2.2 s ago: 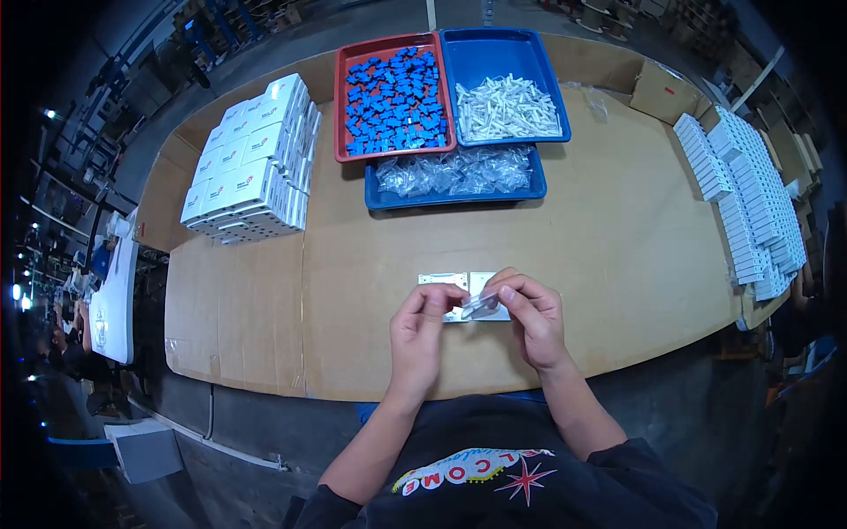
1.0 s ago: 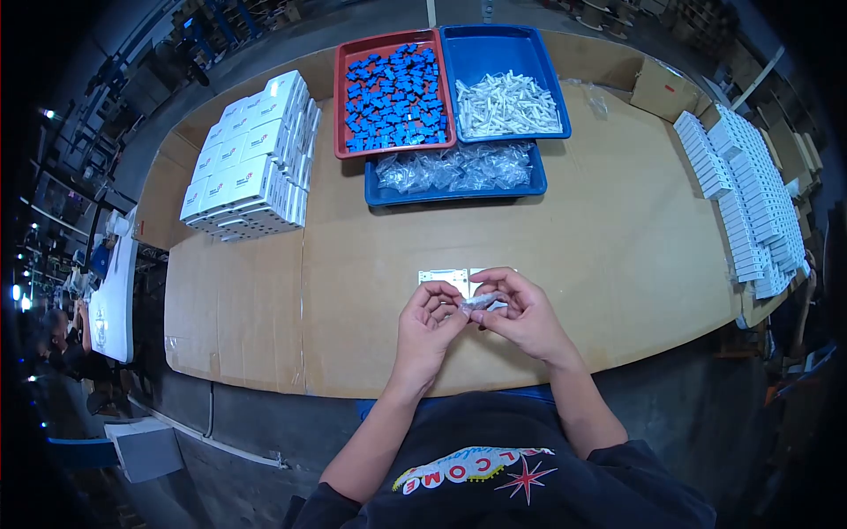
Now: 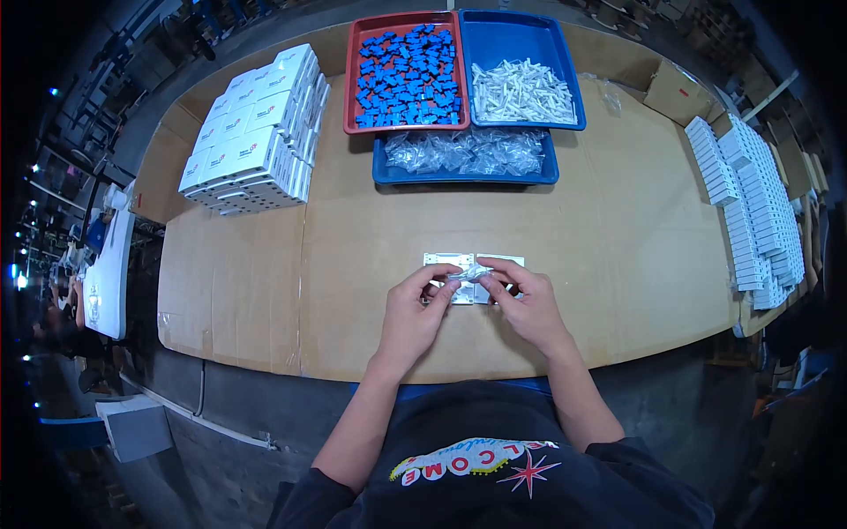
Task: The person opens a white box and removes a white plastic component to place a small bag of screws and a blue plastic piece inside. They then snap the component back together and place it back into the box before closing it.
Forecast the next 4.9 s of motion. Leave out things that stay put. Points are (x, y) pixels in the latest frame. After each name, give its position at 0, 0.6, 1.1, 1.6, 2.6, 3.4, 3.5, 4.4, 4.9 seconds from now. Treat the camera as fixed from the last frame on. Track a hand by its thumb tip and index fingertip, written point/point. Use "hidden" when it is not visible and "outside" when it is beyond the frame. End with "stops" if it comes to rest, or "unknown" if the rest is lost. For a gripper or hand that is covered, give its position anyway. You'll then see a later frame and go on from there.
small clear bag of screws: (470, 275) (453, 279) (448, 281) (449, 283) (452, 285) stops
blue plastic piece: hidden hidden hidden hidden hidden hidden (433, 27) (417, 16) (498, 99)
left hand: (456, 286)/(456, 275) (435, 284)/(435, 275) (430, 284)/(430, 279) (438, 308)/(433, 288) (444, 313)/(437, 293) (451, 316)/(426, 264) (450, 315)/(427, 265) (451, 315)/(428, 271) (453, 315)/(432, 273)
right hand: (485, 282)/(479, 262) (465, 285)/(466, 275) (464, 286)/(466, 280) (466, 289)/(469, 282) (473, 298)/(475, 292) (438, 40)/(440, 39) (431, 30)/(436, 27) (424, 32)/(421, 18) (509, 104)/(512, 82)

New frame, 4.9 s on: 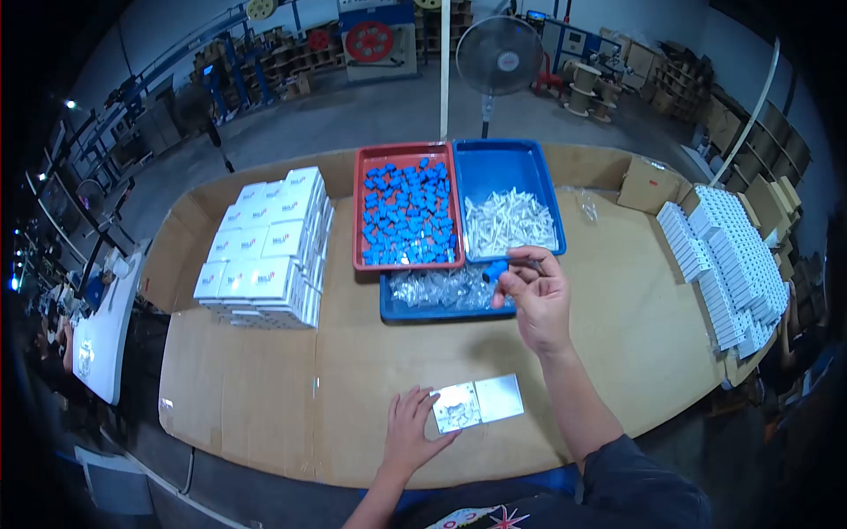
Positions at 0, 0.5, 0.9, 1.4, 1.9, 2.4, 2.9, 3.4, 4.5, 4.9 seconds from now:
white box lid with logo: (499, 398) (499, 398) (499, 398) (499, 398) (499, 398) (499, 398) (499, 398) (497, 401) (517, 380) (539, 377)
blue plastic piece: (496, 270) (514, 362) (459, 386) (436, 400) (434, 400) (434, 397) (435, 394) (439, 386) (451, 397) (475, 427)
right hand: (506, 274)/(508, 253) (530, 360)/(499, 355) (463, 398)/(462, 375) (444, 408)/(440, 395) (442, 407)/(437, 395) (443, 417)/(437, 397) (443, 420)/(438, 397) (511, 424)/(505, 397) (511, 398)/(529, 356) (575, 363)/(538, 339)

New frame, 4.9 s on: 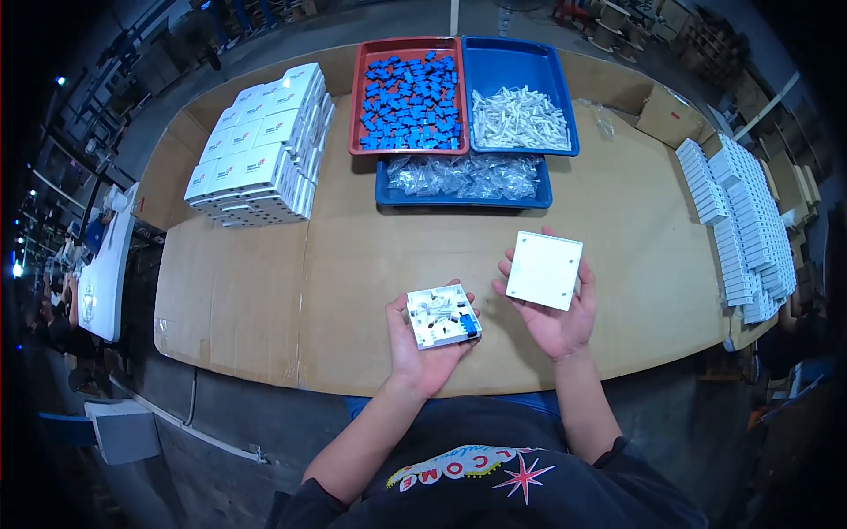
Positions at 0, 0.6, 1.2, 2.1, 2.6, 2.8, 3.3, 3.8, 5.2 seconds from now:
small clear bag of screws: (437, 313) (465, 323) (462, 327) (460, 335) hidden hidden hidden hidden hidden
white plastic box base: (442, 316) (467, 329) (469, 334) (468, 341) (464, 342) (464, 342) (450, 347) (471, 338) (462, 329)
white box lid with logo: (544, 270) (491, 296) (470, 312) (455, 321) (449, 323) (449, 323) (456, 342) (472, 333) (470, 336)
blue plastic piece: (468, 324) (491, 344) (495, 346) (490, 351) (485, 354) (485, 352) hidden hidden hidden
left hand: (403, 294)/(457, 283) (427, 301)/(480, 302) (430, 307)/(476, 303) (433, 309)/(473, 306) (434, 313)/(470, 311) (432, 312)/(469, 310) (425, 314)/(461, 310) (470, 324)/(476, 297) (468, 344)/(456, 297)
right hand: (585, 258)/(544, 227) (508, 293)/(474, 273) (479, 321)/(457, 299) (460, 322)/(443, 315) (453, 326)/(440, 323) (452, 328)/(438, 321) (453, 365)/(435, 318) (492, 309)/(486, 282) (492, 349)/(493, 315)

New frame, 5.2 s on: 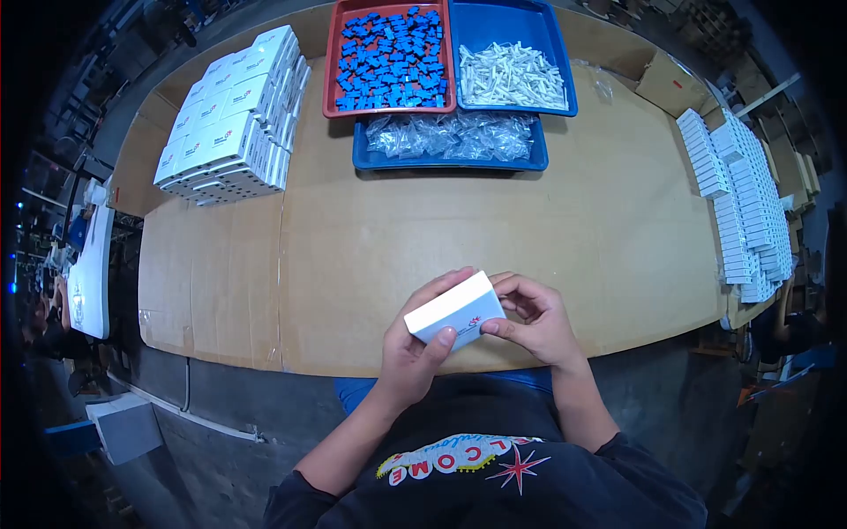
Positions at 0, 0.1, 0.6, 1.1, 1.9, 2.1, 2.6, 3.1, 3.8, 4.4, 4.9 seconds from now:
white plastic box base: (451, 305) (471, 299) (482, 301) (478, 324) (475, 323) (472, 321) (468, 321) (469, 294) (465, 276) (553, 294) (530, 251)
white box lid with logo: (459, 319) (474, 310) (481, 317) (479, 337) (476, 336) (473, 332) (471, 331) (475, 309) (506, 294) (539, 277) (518, 243)
left hand: (457, 327)/(442, 273) (454, 324)/(432, 266) (468, 336)/(451, 281) (474, 351)/(474, 314) (472, 346)/(476, 311) (472, 345)/(472, 307) (470, 341)/(464, 311) (476, 322)/(460, 289) (425, 280)/(454, 274) (464, 313)/(433, 251) (460, 309)/(446, 264)
right hand: (484, 330)/(485, 292) (492, 326)/(504, 291) (493, 332)/(495, 287) (488, 346)/(488, 311) (488, 340)/(487, 309) (487, 337)/(486, 307) (482, 343)/(477, 300) (490, 319)/(494, 284) (505, 271)/(518, 227) (484, 319)/(583, 245) (495, 281)/(551, 203)

